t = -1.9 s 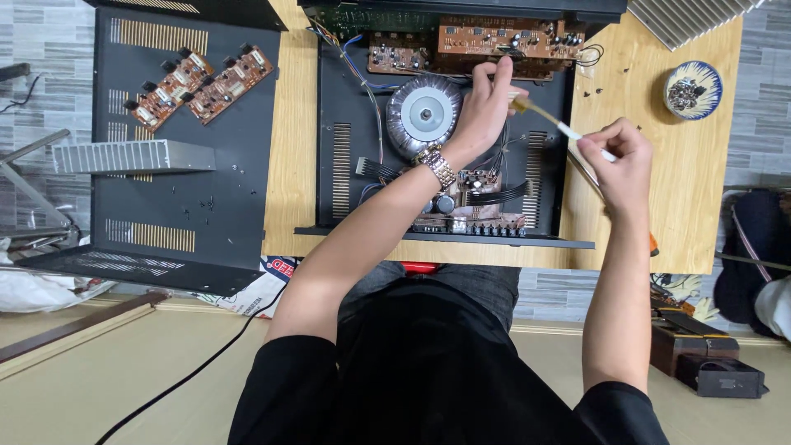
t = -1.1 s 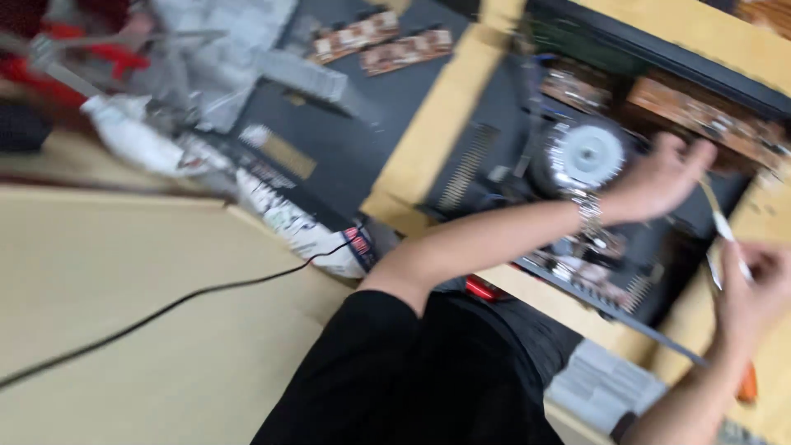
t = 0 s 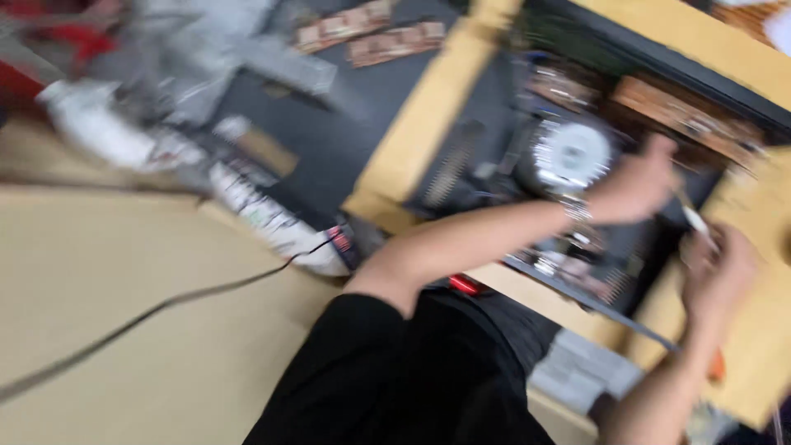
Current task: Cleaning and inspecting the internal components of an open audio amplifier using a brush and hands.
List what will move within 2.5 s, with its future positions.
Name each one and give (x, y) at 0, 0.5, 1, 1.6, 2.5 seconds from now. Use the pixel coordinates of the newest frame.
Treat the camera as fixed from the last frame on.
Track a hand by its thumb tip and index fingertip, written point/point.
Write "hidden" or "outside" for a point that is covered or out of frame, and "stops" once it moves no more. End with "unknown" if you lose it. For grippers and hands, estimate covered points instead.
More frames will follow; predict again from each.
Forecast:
small brush with white handle and yellow bristles: (696, 220) (692, 221) (705, 215) (697, 210) (678, 218)
left hand: (673, 178)/(667, 156) (683, 145)/(667, 148) (685, 142)/(671, 149) (689, 148)/(670, 147) (680, 155)/(654, 161)
right hand: (697, 235)/(701, 232) (710, 225)/(701, 234) (722, 218)/(717, 230) (713, 213)/(710, 223) (689, 220)/(684, 251)

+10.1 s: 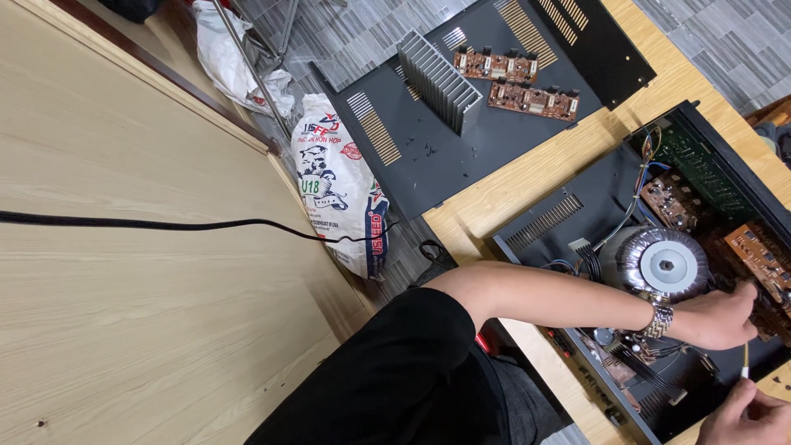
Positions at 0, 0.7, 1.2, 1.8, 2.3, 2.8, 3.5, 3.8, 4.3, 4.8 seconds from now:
small brush with white handle and yellow bristles: (745, 370) (744, 367) (753, 369) (754, 372) (759, 375) (763, 382) (763, 377) (742, 373) (747, 369) (733, 367)
left hand: (752, 327)/(743, 318) (762, 330)/(741, 317) (761, 327)/(742, 316) (766, 330)/(747, 314) (770, 329)/(754, 310) (774, 331)/(751, 315) (770, 329)/(747, 317) (769, 329)/(746, 318) (765, 327)/(742, 316) (766, 333)/(754, 303)
right hand: (752, 379)/(747, 393) (753, 379)/(745, 390) (762, 379)/(757, 394) (763, 380)/(761, 396) (770, 387)/(769, 401) (775, 391)/(768, 406) (771, 389)/(759, 400) (751, 381)/(747, 398) (755, 379)/(751, 392) (737, 378)/(736, 396)

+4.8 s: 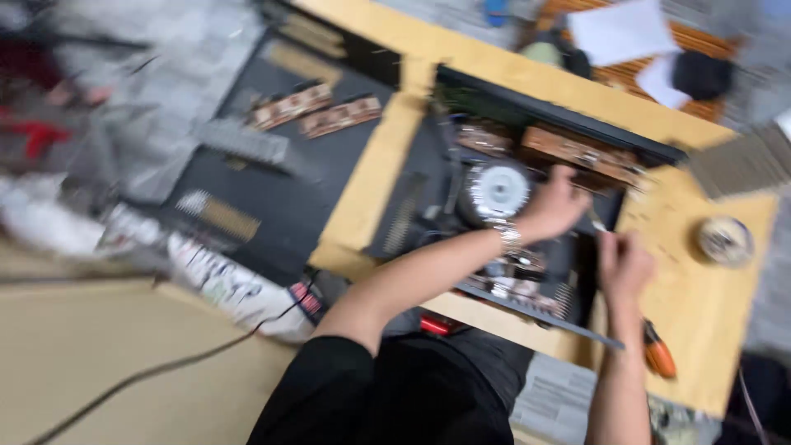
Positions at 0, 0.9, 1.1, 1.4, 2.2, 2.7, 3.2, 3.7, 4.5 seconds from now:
left hand: (585, 194)/(571, 175) (584, 193)/(571, 174) (584, 191)/(571, 174) (586, 187)/(571, 175) (585, 182)/(570, 172) (587, 178)/(571, 171) (583, 170)/(569, 169) stops

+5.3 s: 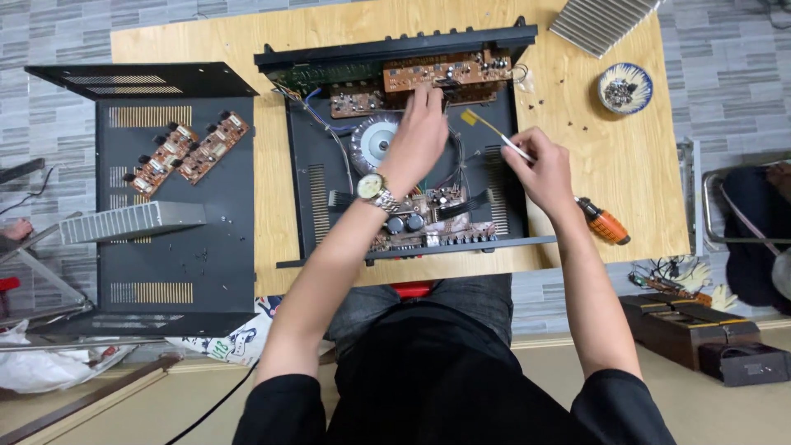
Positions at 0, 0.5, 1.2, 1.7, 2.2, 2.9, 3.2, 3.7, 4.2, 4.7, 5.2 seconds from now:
small brush with white handle and yellow bristles: (504, 140) (480, 121) (451, 98) (449, 93) (441, 105) (445, 95) (450, 97) (537, 147) (549, 161) (536, 183) hidden
left hand: (443, 127)/(443, 100) (435, 145)/(436, 111) (438, 149)/(440, 120) (440, 148)/(438, 114) (443, 147)/(437, 114) (445, 145)/(441, 114) (446, 143)/(442, 112) (446, 146)/(441, 116) (440, 150)/(432, 118) stops
right hand: (507, 151)/(511, 145) (476, 132)/(474, 118) (445, 116)/(447, 115) (443, 108)/(446, 122) (445, 119)/(444, 119) (443, 109)/(446, 119) (448, 113)/(452, 108) (554, 156)/(554, 151) (546, 186)/(561, 172) (490, 119)/(489, 125) (440, 103)/(443, 116)

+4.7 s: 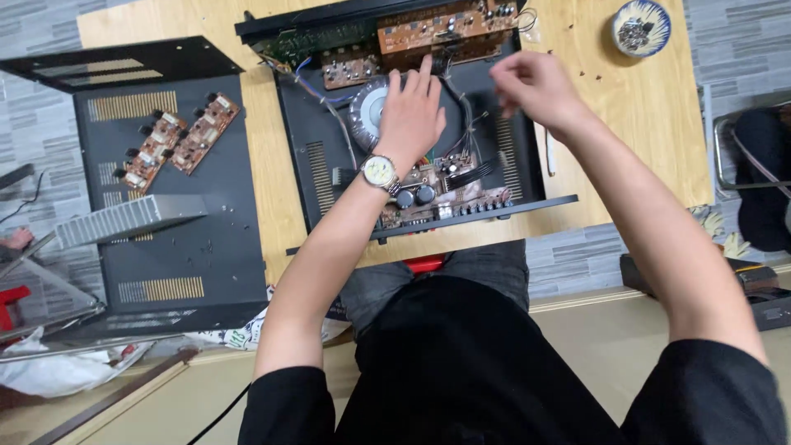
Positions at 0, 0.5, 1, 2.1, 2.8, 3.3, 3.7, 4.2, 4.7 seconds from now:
left hand: (447, 111)/(433, 75) (446, 110)/(434, 77) (445, 111)/(432, 77) (445, 113)/(430, 76) (443, 114)/(428, 76) (445, 117)/(428, 72) (446, 118)/(429, 69) (442, 121)/(432, 84) (371, 185)/(365, 173)
right hand: (496, 73)/(494, 80) (439, 61)/(444, 75) (436, 62)/(440, 73) (434, 61)/(443, 76) (442, 61)/(445, 73) (443, 60)/(445, 70) (441, 62)/(443, 72) (443, 68)/(448, 73) (532, 149)/(530, 144)

